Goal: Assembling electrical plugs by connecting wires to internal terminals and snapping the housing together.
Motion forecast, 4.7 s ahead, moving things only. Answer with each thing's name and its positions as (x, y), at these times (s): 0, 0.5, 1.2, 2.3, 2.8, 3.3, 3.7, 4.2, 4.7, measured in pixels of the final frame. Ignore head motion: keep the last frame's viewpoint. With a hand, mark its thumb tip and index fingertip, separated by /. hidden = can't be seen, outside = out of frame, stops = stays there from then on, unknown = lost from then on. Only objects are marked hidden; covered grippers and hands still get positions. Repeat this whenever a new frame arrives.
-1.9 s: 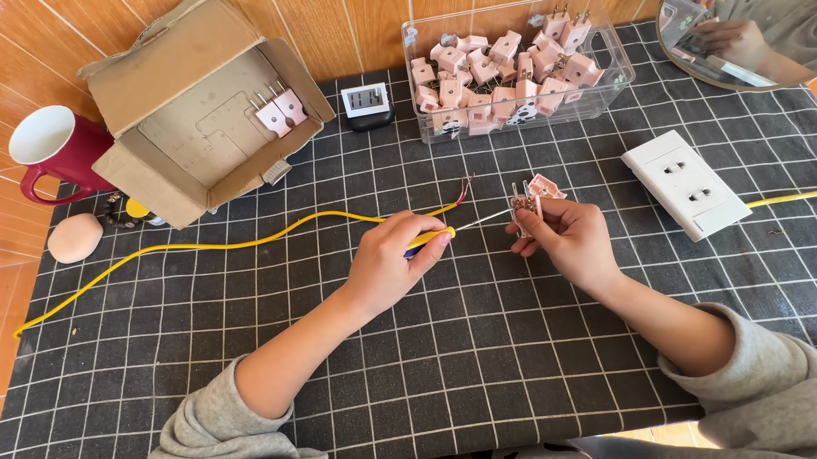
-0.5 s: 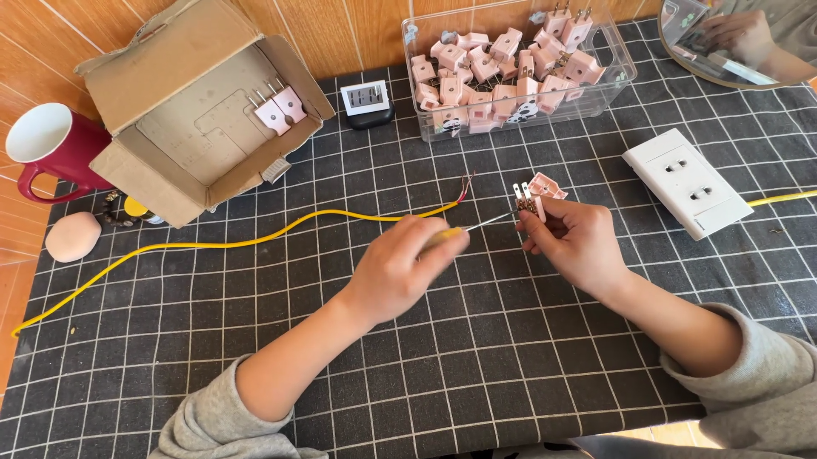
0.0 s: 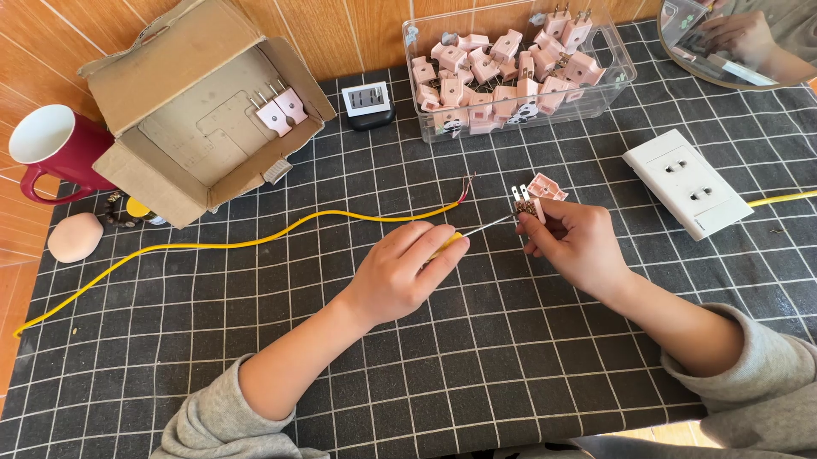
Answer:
yellow and blue screwdriver: (452, 238) (471, 258) (483, 294) (483, 294) (483, 294) (493, 296) (447, 224) (412, 243) (412, 243)
pink two-pin plug: (529, 209) (535, 192) (514, 237) (490, 254) (494, 247) (549, 180) (513, 216) (514, 216) (504, 230)
pink plug cover half: (546, 189) (548, 184) (488, 244) hidden hidden hidden hidden hidden hidden
left hand: (454, 247)/(467, 242) (464, 259)/(468, 254) (479, 271)/(480, 224) (488, 273)/(490, 251) (492, 278)/(491, 250) (487, 300)/(487, 290) (442, 232)/(451, 222) (463, 252)/(470, 249) (459, 266)/(467, 263)
right hand: (521, 213)/(524, 232) (530, 201)/(534, 192) (512, 228)/(489, 240) (504, 238)/(481, 255) (494, 261)/(473, 241) (546, 195)/(556, 189) (520, 230)/(523, 196) (513, 226)/(490, 217) (502, 232)/(490, 227)

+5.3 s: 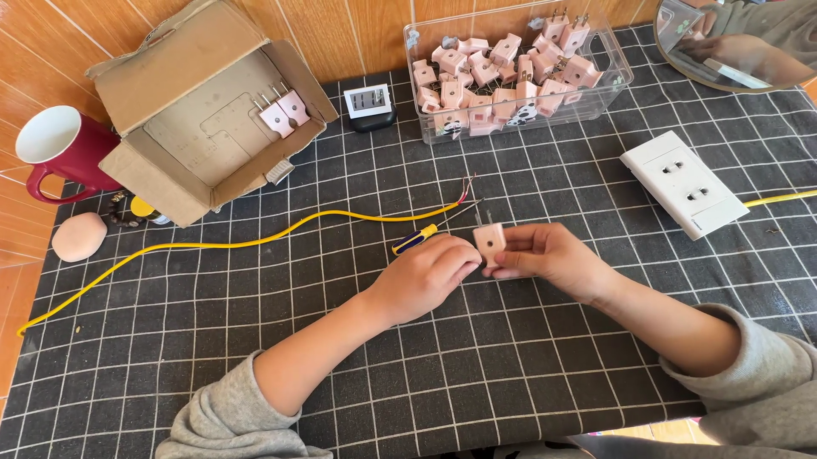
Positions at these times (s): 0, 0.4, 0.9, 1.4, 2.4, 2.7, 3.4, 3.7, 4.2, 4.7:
yellow and blue screwdriver: (425, 232) (425, 232) (425, 232) (428, 230) (435, 227) (439, 230) (434, 237) (438, 230) (437, 234) (451, 225)
pink two-pin plug: (490, 242) (482, 255) (478, 262) (507, 214) (506, 212) (505, 213) (498, 221) stops
left hand: (473, 265)/(477, 262) (478, 271)/(480, 270) (486, 274)/(458, 205) (425, 244)/(430, 215) (448, 241)/(442, 235) (450, 245)/(446, 241) (451, 255)/(451, 252) (447, 254)/(445, 242) (453, 253)/(443, 230) (452, 249)/(454, 238)
right hand: (492, 263)/(480, 245) (487, 280)/(472, 261) (485, 288)/(467, 263) (508, 231)/(497, 219) (505, 229)/(495, 214) (500, 231)/(493, 216) (495, 237)/(491, 221) stops

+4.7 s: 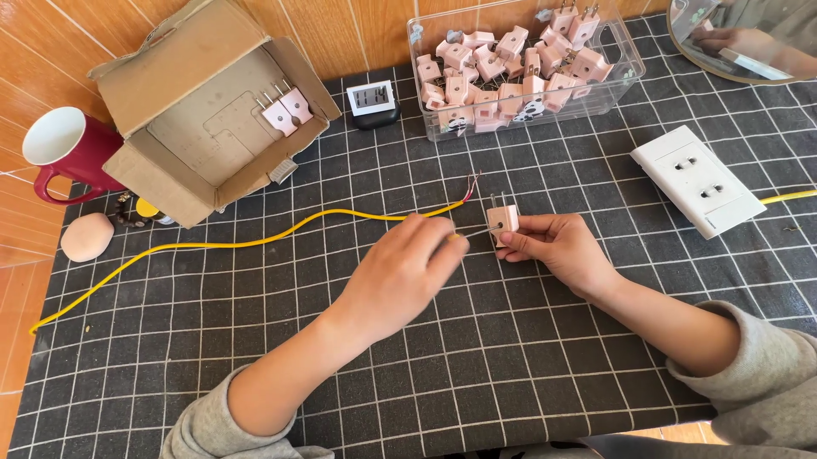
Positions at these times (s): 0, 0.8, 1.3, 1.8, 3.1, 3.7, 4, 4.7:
yellow and blue screwdriver: (456, 237) (448, 225) (436, 225) (436, 240) (458, 247) (470, 242) (456, 243) (449, 238)
pink two-pin plug: (503, 223) (511, 215) (591, 145) (572, 165) (522, 210) stops
left hand: (458, 250)/(459, 239) (445, 232)/(441, 221) (436, 230)/(434, 223) (424, 251)/(432, 230) (460, 255)/(464, 247) (469, 261)/(468, 242) (463, 254)/(459, 230) (452, 244)/(440, 222)
right hand: (501, 239)/(498, 223) (509, 227)/(501, 218) (595, 160)/(573, 157) (574, 177)/(567, 169) (519, 229)/(522, 219) stops

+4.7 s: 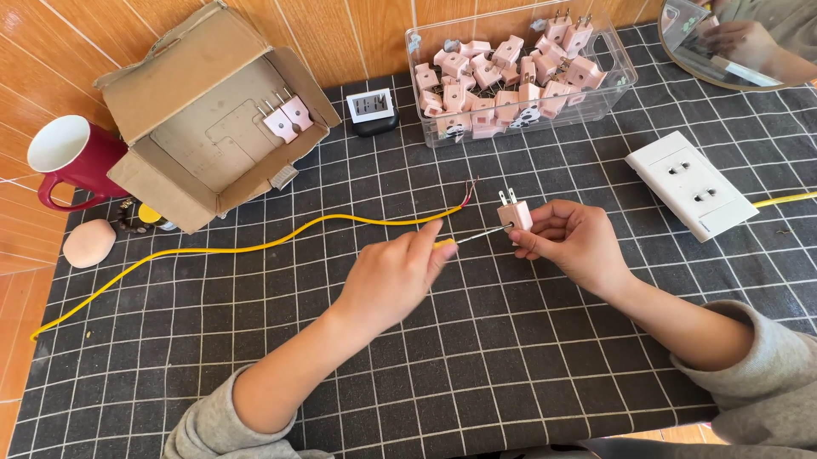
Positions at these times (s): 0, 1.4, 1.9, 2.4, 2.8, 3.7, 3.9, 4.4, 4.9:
yellow and blue screwdriver: (447, 244) (467, 259) (443, 246) (454, 249) (457, 256) (468, 251) (466, 268) (468, 250) (459, 241)
pink two-pin plug: (514, 217) (520, 228) (533, 197) (539, 200) (535, 200) (519, 211) (538, 212) (515, 218) (543, 188)
left hand: (450, 249)/(438, 228) (461, 272)/(463, 256) (447, 258)/(460, 228) (461, 255)/(470, 233) (467, 268)/(473, 251) (455, 272)/(465, 251) (472, 263)/(503, 267) (450, 265)/(466, 240) (458, 254)/(458, 237)
right hand: (512, 238)/(519, 226) (523, 248)/(533, 227) (526, 217)/(526, 197) (532, 219)/(526, 201) (532, 221)/(527, 195) (529, 233)/(520, 205) (544, 236)/(542, 198) (524, 236)/(519, 211) (553, 204)/(539, 185)

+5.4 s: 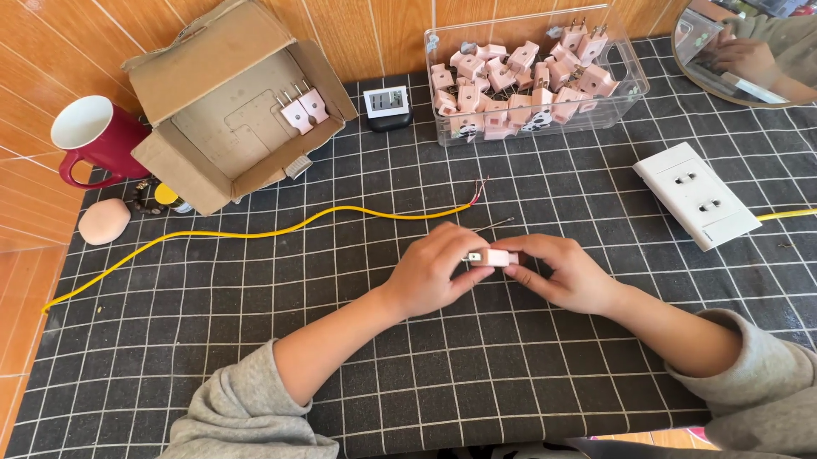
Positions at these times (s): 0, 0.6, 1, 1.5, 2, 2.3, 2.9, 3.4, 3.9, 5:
pink two-pin plug: (493, 258) (410, 220) (415, 221) (420, 221) (424, 223) (411, 208) (414, 220) (413, 220) (425, 224) (345, 159)
left hand: (489, 268)/(488, 252) (415, 228)/(405, 214) (417, 230)/(414, 216) (420, 233)/(419, 217) (420, 233)/(418, 221) (408, 218)/(404, 194) (416, 224)/(421, 211) (412, 231)/(421, 210) (413, 239)/(423, 211) (347, 172)/(339, 155)

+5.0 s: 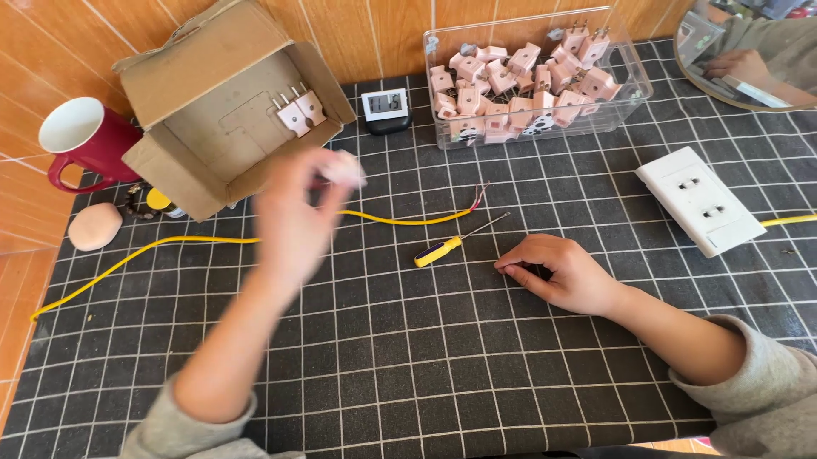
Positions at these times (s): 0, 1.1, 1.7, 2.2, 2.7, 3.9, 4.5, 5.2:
yellow and blue screwdriver: (448, 245) (448, 245) (448, 245) (448, 245) (448, 245) (448, 245) (469, 240) (421, 237)
pink two-pin plug: (342, 170) (279, 132) stops
left hand: (344, 181)/(335, 164) (329, 158)/(337, 129) (480, 101)/(473, 92) (531, 211)/(523, 203) (633, 270)/(705, 269) (490, 99)/(488, 109) (462, 232)/(459, 216) (433, 241)/(420, 230)
right hand: (506, 266)/(496, 265) (508, 268)/(498, 269) (511, 275)/(498, 270) (545, 237)/(522, 198) (480, 124)/(491, 148) (325, 326)/(270, 334) (392, 384)/(375, 356) (522, 221)/(497, 204)

